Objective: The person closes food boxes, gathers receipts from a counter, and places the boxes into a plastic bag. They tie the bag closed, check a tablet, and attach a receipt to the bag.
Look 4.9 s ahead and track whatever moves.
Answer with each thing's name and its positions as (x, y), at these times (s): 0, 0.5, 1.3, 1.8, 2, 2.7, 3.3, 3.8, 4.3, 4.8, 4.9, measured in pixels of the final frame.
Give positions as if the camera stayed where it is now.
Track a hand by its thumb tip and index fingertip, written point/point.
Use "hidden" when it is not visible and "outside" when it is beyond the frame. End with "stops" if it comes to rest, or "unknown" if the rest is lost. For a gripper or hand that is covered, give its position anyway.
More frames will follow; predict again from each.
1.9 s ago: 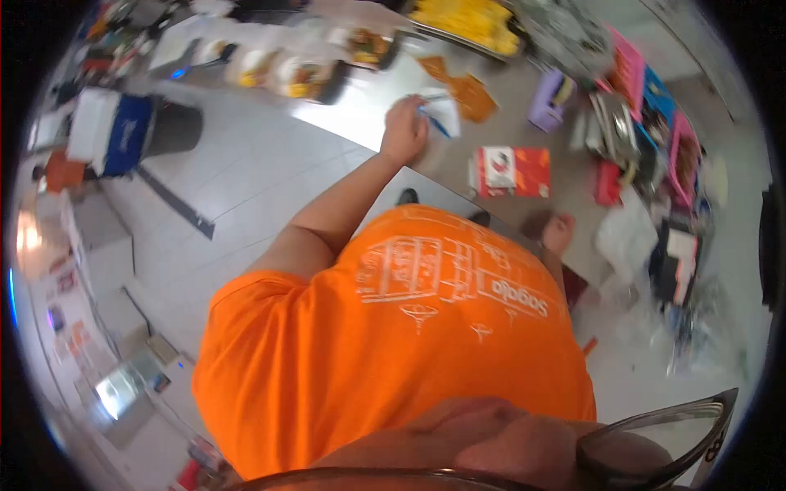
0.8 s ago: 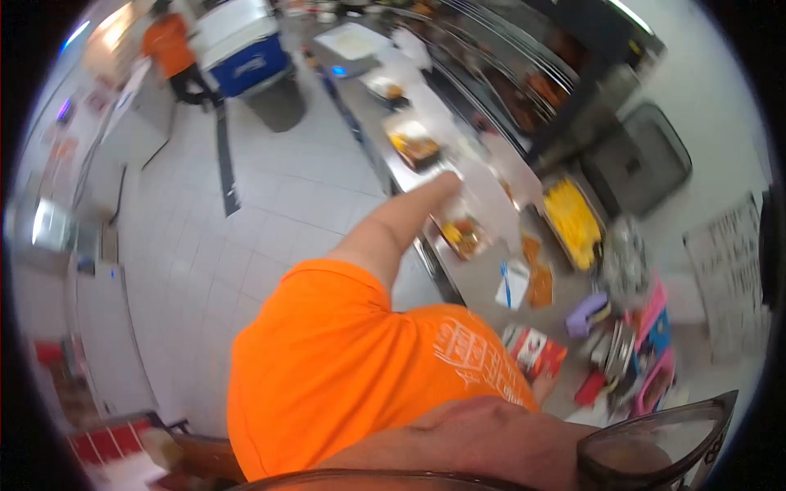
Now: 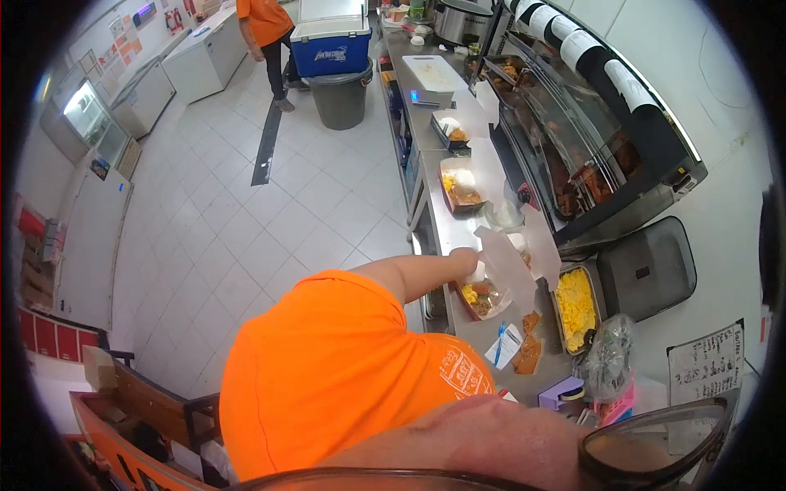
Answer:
red food box: (483, 292) (491, 327) (508, 423) (514, 425) (510, 422) (514, 431) (521, 439) (530, 438) (535, 437) (532, 435) (530, 433)
left hand: (461, 274)/(463, 269) (468, 294)/(471, 290) (521, 385)/(517, 368) (520, 404)/(512, 391) (512, 397)/(501, 389) (500, 426)/(527, 419) (495, 430)/(521, 431) (500, 435)/(523, 422) (504, 439)/(526, 422) stops

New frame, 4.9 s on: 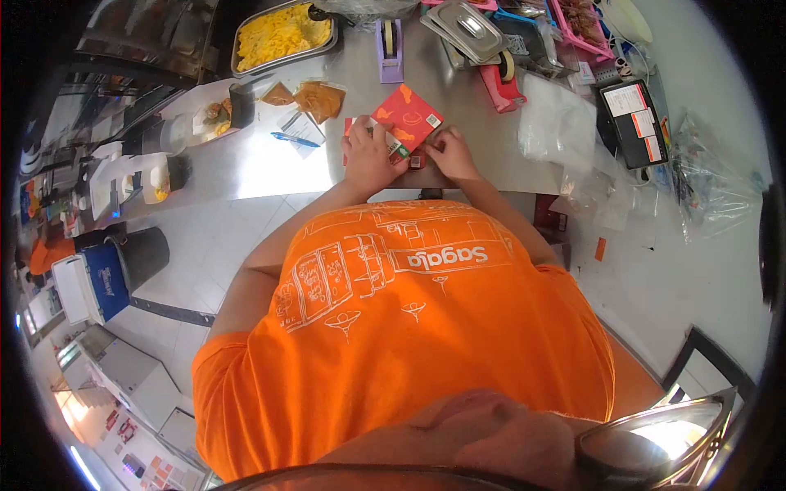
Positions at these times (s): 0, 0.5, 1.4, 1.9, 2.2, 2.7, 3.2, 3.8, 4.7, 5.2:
red food box: (402, 122) (394, 136) (443, 115) stops
red food box: (214, 118) (214, 118) (211, 121) (233, 156) (230, 170) (247, 163) (248, 157) (237, 157) (237, 153) (250, 132)
red food box: (415, 161) (395, 164) (413, 122) stops
left hand: (403, 161)/(389, 123) (366, 130)/(344, 98) (181, 119)/(179, 103) (220, 181)/(211, 168) (202, 190)/(192, 191) (214, 177)/(214, 178) (213, 170)/(219, 180) (230, 184)/(220, 156) (240, 180)/(222, 152) (264, 150)/(241, 136)
right hand: (425, 147)/(435, 143) (430, 137)/(420, 139) (275, 128)/(274, 115) (236, 140)/(259, 133) (225, 143)/(234, 116) (250, 142)/(268, 145) (249, 142)/(265, 141) (244, 171)/(225, 160) (301, 146)/(291, 135) (559, 115)/(556, 106)

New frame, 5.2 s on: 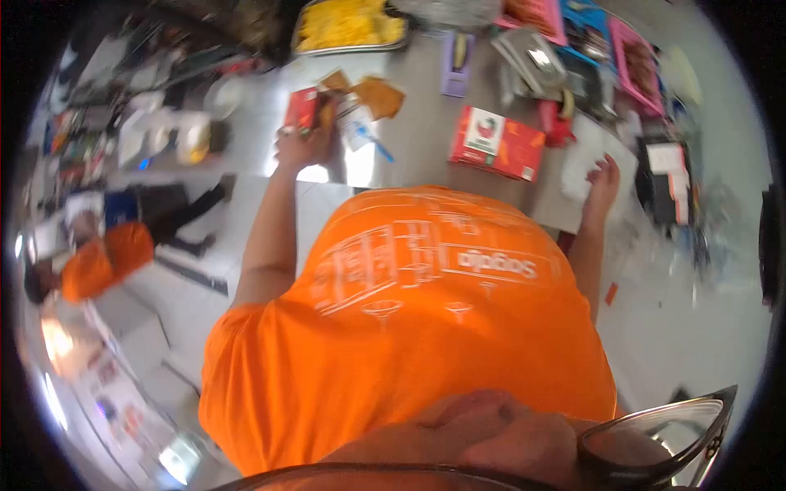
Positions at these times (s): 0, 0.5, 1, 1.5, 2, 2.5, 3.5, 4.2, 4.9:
red food box: (303, 113) (310, 121) (285, 134) (262, 138) (274, 125) (287, 125) (550, 136) (488, 136) (403, 126)
red food box: (195, 139) (195, 139) (195, 139) (195, 139) (195, 139) (195, 139) (195, 139) (195, 139) (214, 143)
white paper receipt: (357, 128) (357, 128) (357, 128) (357, 128) (357, 128) (357, 128) (357, 128) (343, 125) (330, 123)
left hand: (315, 134)/(294, 115) (314, 144)/(309, 119) (278, 151)/(260, 139) (281, 163)/(272, 129) (289, 152)/(278, 121) (287, 132)/(276, 115) (519, 163)/(527, 126) (451, 132)/(455, 99) (248, 140)/(234, 127)
right hand: (604, 164)/(603, 154) (589, 128)/(584, 117) (312, 110)/(325, 113) (299, 152)/(281, 126) (321, 145)/(318, 136) (568, 127)/(564, 130) (523, 155)/(520, 157) (571, 166)/(592, 170) (288, 142)/(287, 132)

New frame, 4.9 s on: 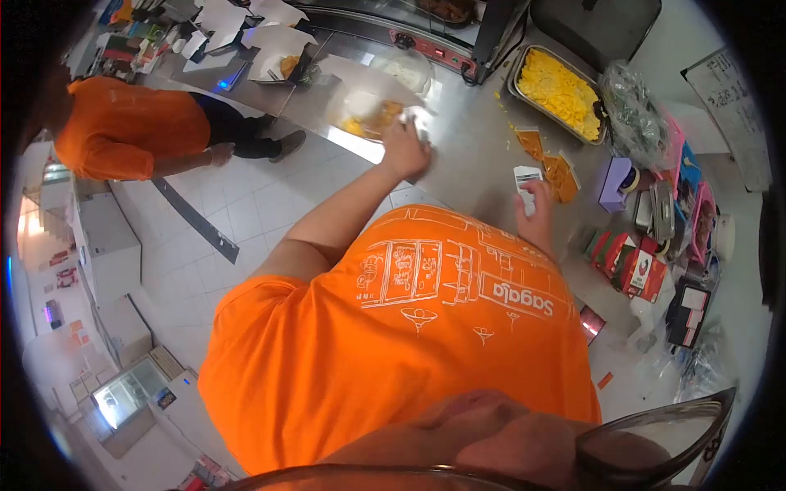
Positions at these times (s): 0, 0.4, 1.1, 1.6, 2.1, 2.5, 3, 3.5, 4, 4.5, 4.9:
red food box: (372, 118) (437, 150) (437, 150) (426, 150) (430, 151) (434, 151) (443, 153) (444, 150) (460, 170) (462, 170) (471, 176)
small clear sachet of green sauce: hidden hidden hidden hidden hidden (680, 140) (491, 155) hidden hidden hidden hidden
left hand: (424, 143)/(411, 117) (418, 98)/(414, 77) (355, 125)/(357, 124) (376, 135)/(375, 137) (386, 133)/(386, 139) (455, 168)/(452, 161) (433, 128)/(430, 126) (408, 144)/(405, 139) (431, 154)/(427, 159) (434, 152)/(420, 159) (453, 187)/(470, 156)
right hand: (519, 197)/(524, 187) (521, 210)/(526, 201) (605, 244)/(608, 239) (670, 132)/(668, 128) (654, 135)/(655, 138) (684, 149)/(685, 154) (517, 156)/(507, 155) (480, 142)/(492, 145) (497, 168)/(496, 169) (499, 170)/(500, 180) (478, 190)/(492, 161)

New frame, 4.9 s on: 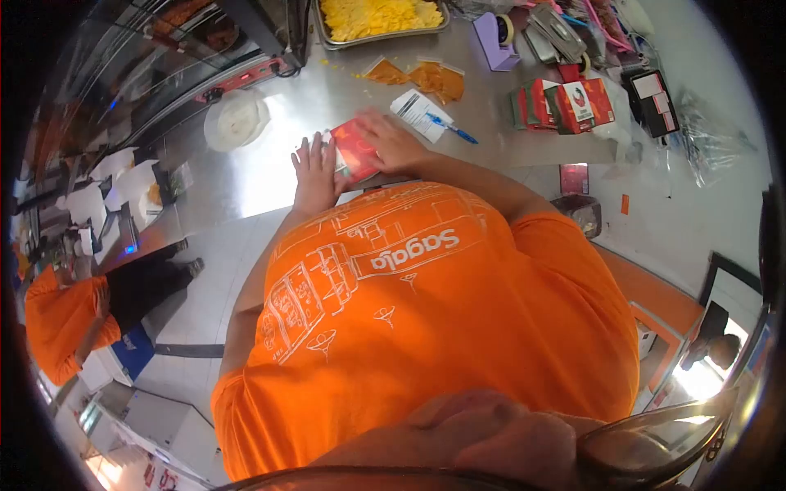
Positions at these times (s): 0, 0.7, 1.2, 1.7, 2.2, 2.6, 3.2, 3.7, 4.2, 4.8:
red food box: (351, 152) (351, 148) (346, 138) (339, 134) (343, 120) (343, 119) (334, 132) (327, 133) stops
white paper receipt: (421, 114) (421, 114) (421, 114) (421, 114) (421, 114) (421, 114) (421, 114) (424, 117) (397, 92) (331, 140)
left hand: (344, 176)/(333, 139) (353, 183)/(349, 142) (352, 174)/(335, 141) (349, 166)/(328, 137) (357, 149)/(334, 125) (356, 150)/(337, 126) (350, 155)/(341, 130) (416, 124)/(392, 96) (391, 97)/(379, 74) (324, 157)/(307, 126)
right hand: (365, 159)/(356, 125) (376, 163)/(354, 141) (496, 48)/(516, 48) (498, 60)/(495, 60) (497, 69)/(492, 69) (365, 136)/(363, 142) (472, 64)/(482, 62) (497, 66)/(495, 66) (496, 50)/(501, 49) (351, 127)/(349, 122)

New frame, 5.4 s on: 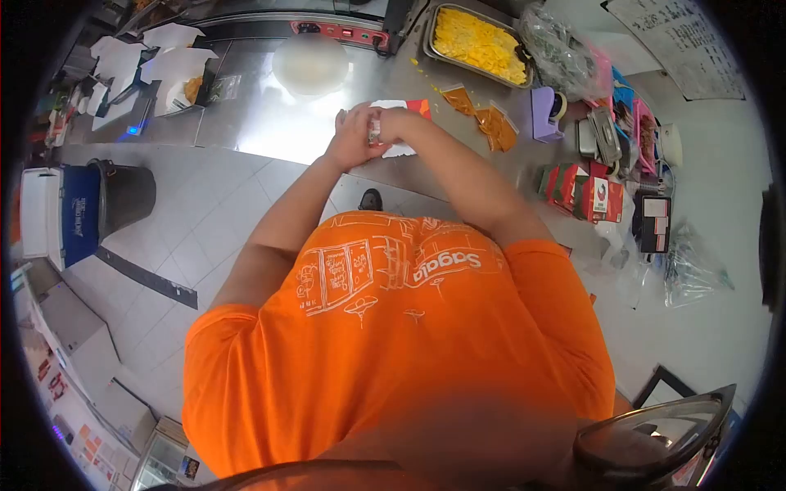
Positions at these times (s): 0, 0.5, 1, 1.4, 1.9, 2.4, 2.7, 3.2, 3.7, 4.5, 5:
white paper receipt: (391, 126) (374, 119) hidden hidden hidden hidden hidden hidden hidden hidden hidden
white paper receipt: hidden hidden (552, 482) (552, 482) (552, 482) (552, 482) (553, 482) (555, 486) (594, 449) stops
white paper receipt: hidden hidden (559, 474) (559, 474) (572, 465) (579, 458) stops
left hand: (385, 143)/(377, 113) (337, 173)/(331, 157) (505, 310)/(511, 303) (559, 470)/(565, 474) (568, 474)/(574, 473) (554, 485)/(560, 489) (556, 481)/(559, 484) (554, 488)/(558, 490) (550, 463)/(560, 461) (525, 389)/(534, 380) (532, 391)/(536, 383)
right hand: (376, 145)/(385, 135) (437, 365)/(437, 367) (347, 421)/(344, 418) (384, 429)/(382, 426) (407, 459)/(405, 456) outside (507, 484)/(507, 481) (549, 487)/(551, 487) (593, 455)/(595, 453) stops

